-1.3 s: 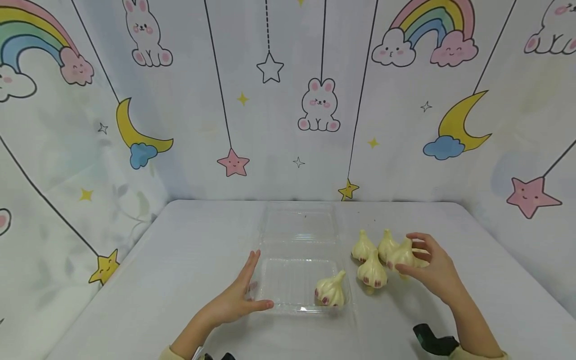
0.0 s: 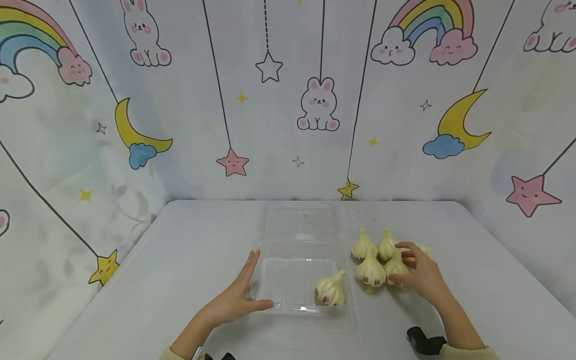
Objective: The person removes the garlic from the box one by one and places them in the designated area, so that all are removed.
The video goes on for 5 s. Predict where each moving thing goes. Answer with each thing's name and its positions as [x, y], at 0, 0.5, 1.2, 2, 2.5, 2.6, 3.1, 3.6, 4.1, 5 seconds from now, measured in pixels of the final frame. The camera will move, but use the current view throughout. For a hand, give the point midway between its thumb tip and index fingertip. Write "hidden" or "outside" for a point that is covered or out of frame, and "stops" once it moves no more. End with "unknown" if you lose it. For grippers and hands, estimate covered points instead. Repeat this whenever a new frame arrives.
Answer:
cream garlic bulb: [330, 290] [330, 290] [330, 290] [330, 290] [330, 290] [330, 290] [330, 290] [330, 290] [320, 286] [314, 283]
right hand: [396, 264] [400, 257] [392, 247] [373, 248] [347, 259] [342, 263] [331, 269] [324, 276] [315, 278] [310, 277]

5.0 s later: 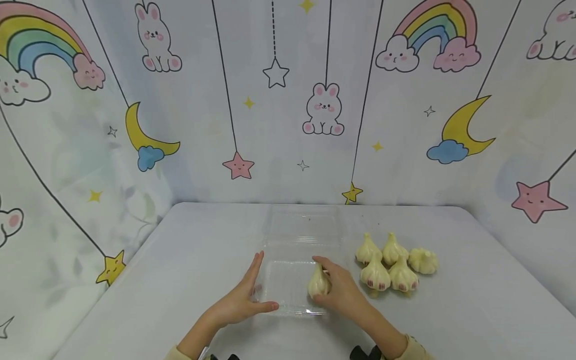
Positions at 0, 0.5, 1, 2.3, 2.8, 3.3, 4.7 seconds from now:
cream garlic bulb: [319, 285] [321, 278] [336, 271] [384, 259] [406, 257] [437, 259] [431, 276]
right hand: [315, 279] [317, 273] [333, 267] [386, 254] [409, 250] [437, 251] [431, 272]

